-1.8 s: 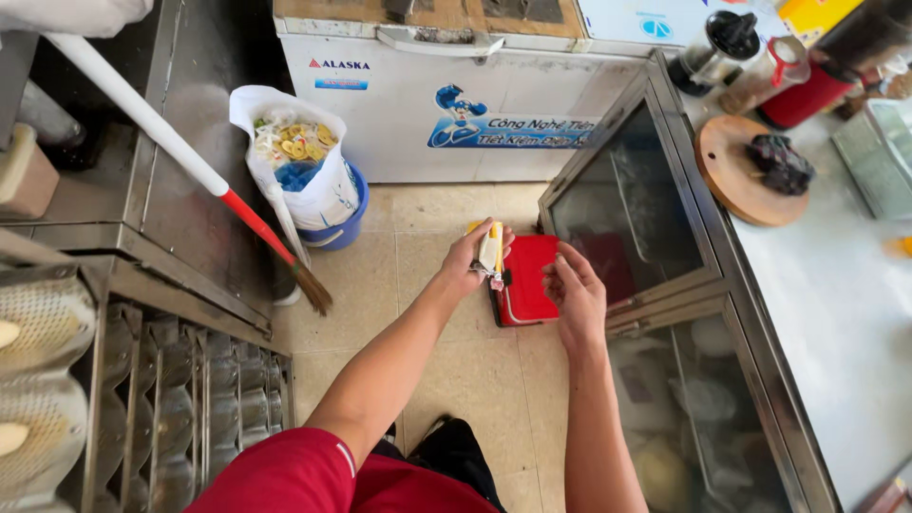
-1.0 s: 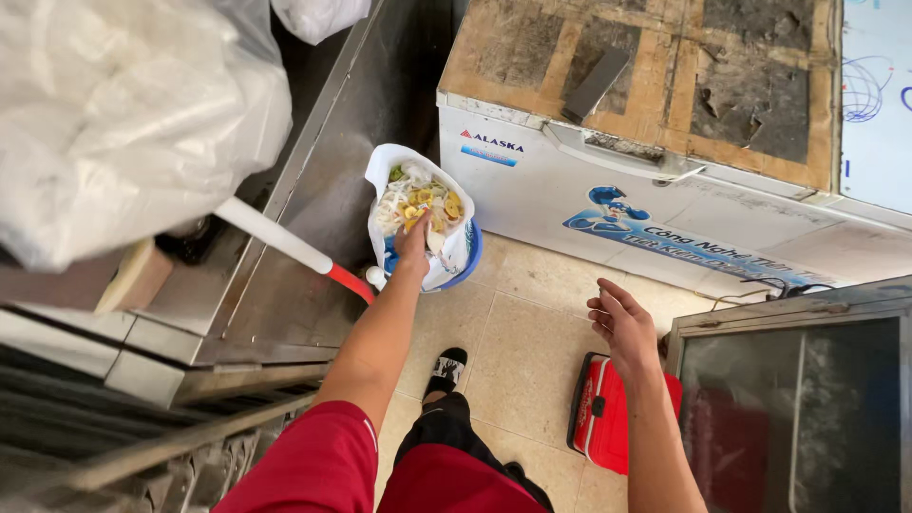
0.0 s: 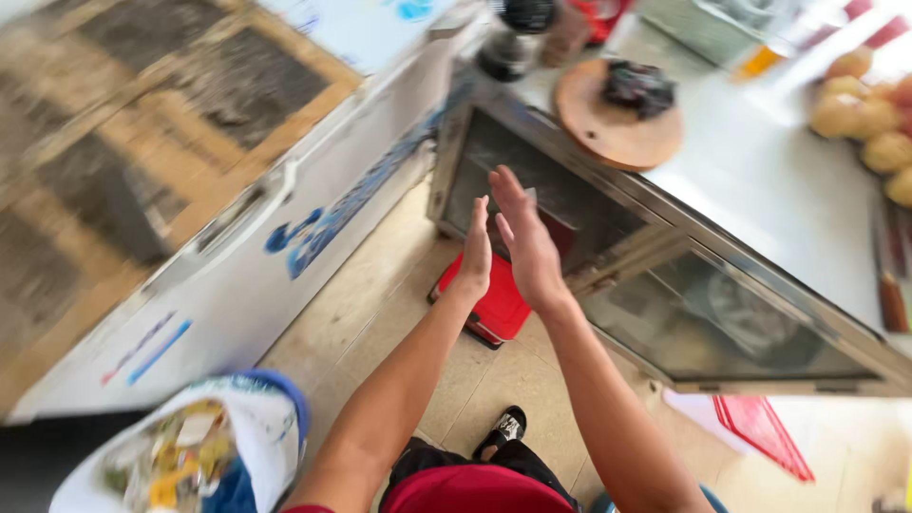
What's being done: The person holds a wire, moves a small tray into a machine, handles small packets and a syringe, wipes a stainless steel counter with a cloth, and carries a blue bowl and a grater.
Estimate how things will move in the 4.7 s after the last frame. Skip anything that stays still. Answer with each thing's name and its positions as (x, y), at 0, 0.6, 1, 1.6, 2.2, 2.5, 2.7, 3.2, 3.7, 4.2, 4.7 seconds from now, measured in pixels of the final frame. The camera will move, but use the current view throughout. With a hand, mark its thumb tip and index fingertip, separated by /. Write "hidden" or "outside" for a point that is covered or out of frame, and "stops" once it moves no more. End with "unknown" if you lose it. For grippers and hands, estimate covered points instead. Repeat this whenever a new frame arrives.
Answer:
left hand: (498, 224)/(501, 203) (816, 283)/(820, 298) (874, 262)/(888, 283) outside outside outside outside outside outside outside outside
right hand: (535, 201)/(509, 178) (850, 330)/(848, 318) outside outside outside outside outside outside outside outside outside

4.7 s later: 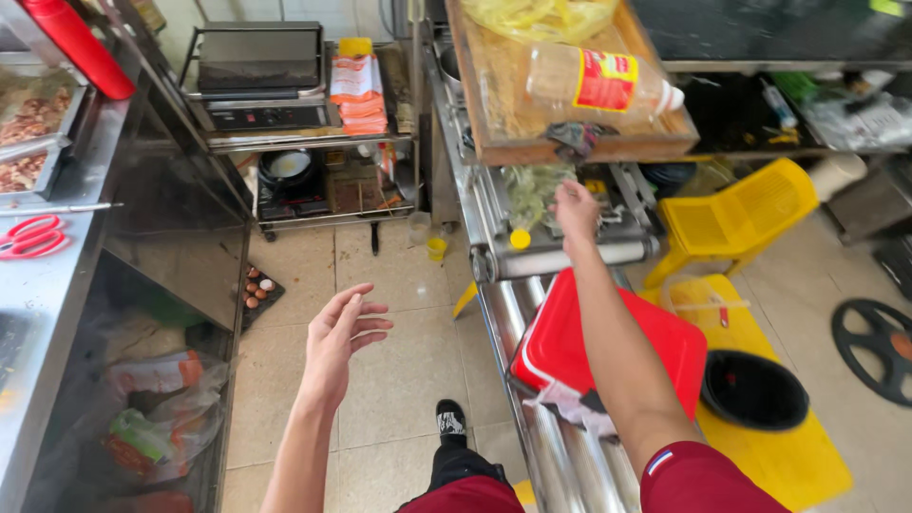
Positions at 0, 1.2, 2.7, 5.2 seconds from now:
left hand: (355, 298)/(373, 287) (317, 213)/(300, 206) unknown
right hand: (559, 188)/(561, 182) (378, 203)/(358, 166) unknown

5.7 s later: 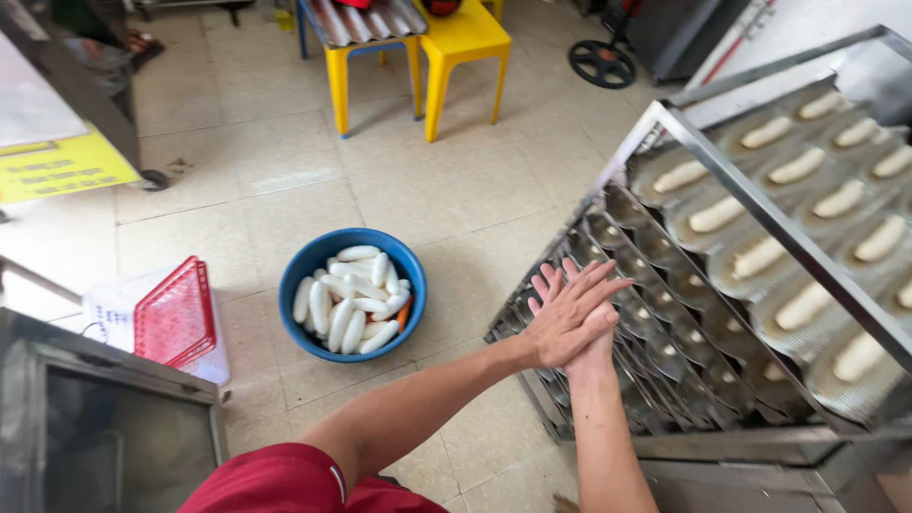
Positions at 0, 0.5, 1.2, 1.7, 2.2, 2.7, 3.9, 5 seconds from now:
left hand: (610, 312)/(619, 272) (325, 159)/(356, 156) (70, 284)/(85, 274) outside outside outside outside outside
right hand: (609, 281)/(572, 256) (339, 164)/(344, 152) (181, 236)/(172, 238) (25, 399)/(14, 389) outside outside (75, 321)/(68, 302) outside

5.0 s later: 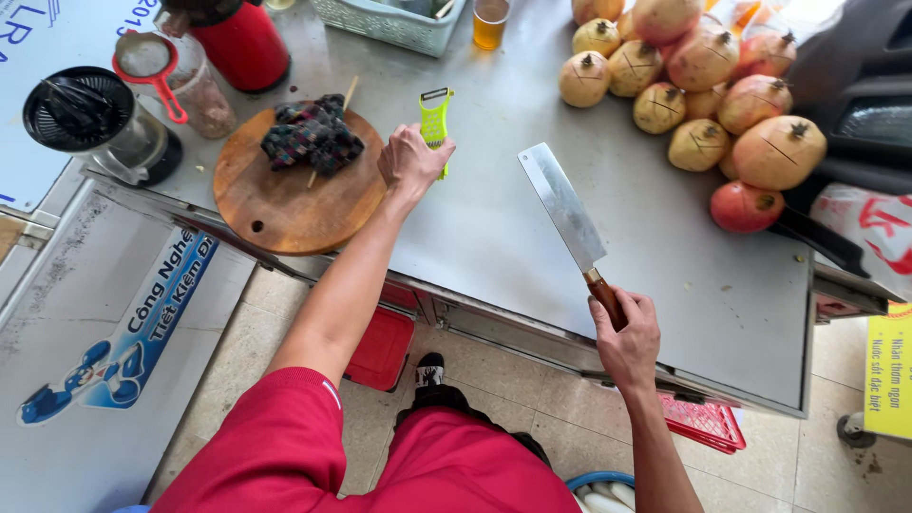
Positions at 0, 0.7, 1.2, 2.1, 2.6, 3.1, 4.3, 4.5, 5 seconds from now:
cleaver with a wooden handle: (574, 231) (417, 113) (383, 65) (391, 58) stops
lime green grater-peeler: (435, 128) (318, 72) (308, 92) stops
dark checkered cloth: (312, 137) (312, 137) (312, 137) (324, 136) (400, 43) (671, 255) (580, 231) (563, 223) (667, 220)
left hand: (449, 141)/(426, 143) (328, 86)/(301, 80) (342, 140)/(313, 116) (310, 125)/(303, 118) outside (675, 238)/(681, 214) (498, 191)/(509, 185) (469, 173)/(481, 164) (461, 179)/(459, 164)
right hand: (592, 300)/(608, 287) (448, 170)/(457, 155) (431, 103)/(433, 87) (428, 91)/(433, 61) (420, 154)/(446, 107) (715, 250)/(715, 234) (581, 250)/(593, 223) (567, 219)/(587, 200) (658, 227)/(690, 210)

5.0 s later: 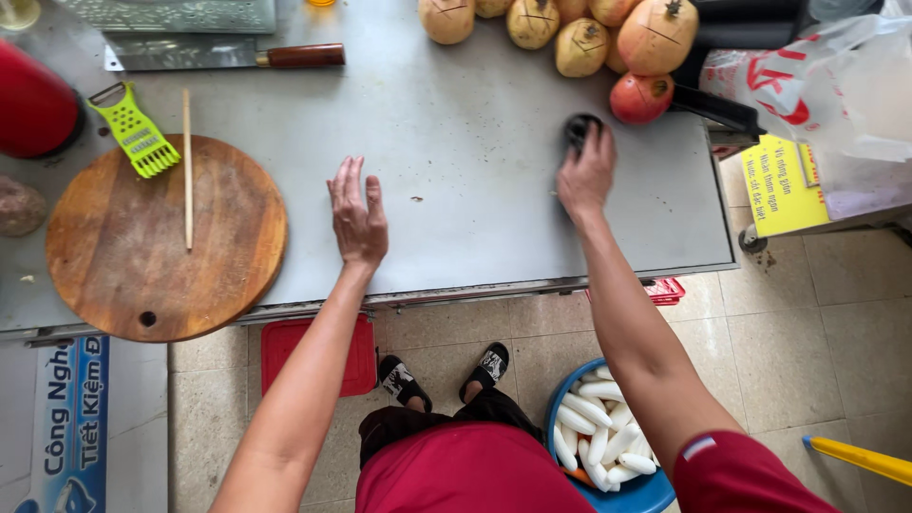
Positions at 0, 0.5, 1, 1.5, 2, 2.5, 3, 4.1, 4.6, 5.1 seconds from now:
dark checkered cloth: (579, 138) (409, 177) (429, 79) (337, 114) (342, 207) (568, 164) (410, 206) (385, 197) (350, 209) (455, 198)
left hand: (370, 178)/(358, 158) (361, 178)/(339, 155) (365, 178)/(329, 154) (345, 180)/(289, 164) (301, 200)/(249, 194) (291, 220)/(286, 190) (303, 261)/(308, 223) (322, 282)/(275, 264) (357, 313)/(309, 312) (358, 308)/(312, 309)
right hand: (572, 148)/(595, 121) (414, 170)/(414, 137) (440, 96)/(436, 62) (350, 127)/(324, 99) (364, 200)/(337, 210) (574, 153)/(557, 126) (427, 219)/(419, 181) (392, 189)/(376, 148) (376, 197)/(341, 191) (455, 185)/(428, 163)

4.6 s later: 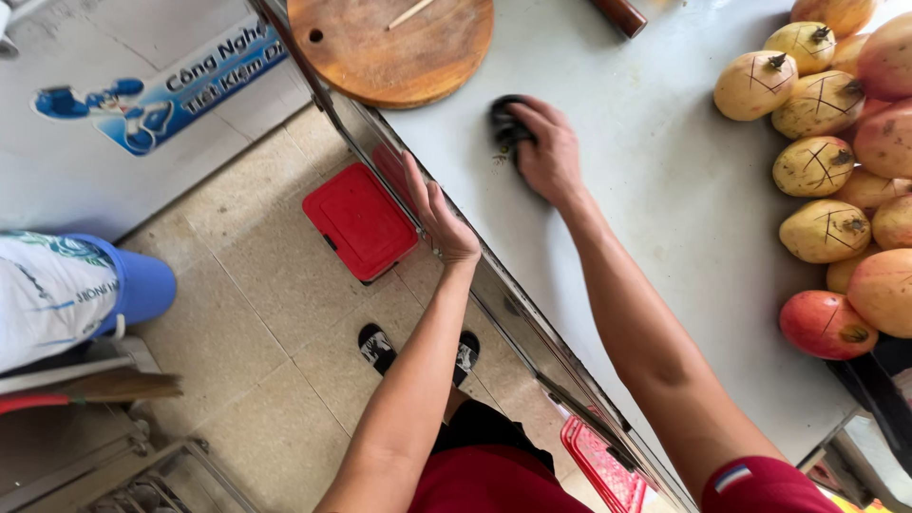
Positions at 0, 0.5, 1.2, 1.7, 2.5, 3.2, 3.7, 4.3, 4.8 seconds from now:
dark checkered cloth: (510, 128) (585, 208) (543, 133) (410, 185) (99, 223) outside outside (486, 194) (611, 203)
left hand: (430, 181)/(404, 150) (434, 181)/(408, 150) (408, 185)/(398, 145) (373, 202)/(381, 163) outside outside outside (441, 159)/(451, 142) (436, 12)/outside
right hand: (536, 143)/(521, 108) (596, 200)/(599, 162) (554, 131)/(545, 91) (415, 176)/(399, 137) (68, 204)/(63, 209) outside outside (480, 186)/(495, 171) (647, 203)/(724, 219)

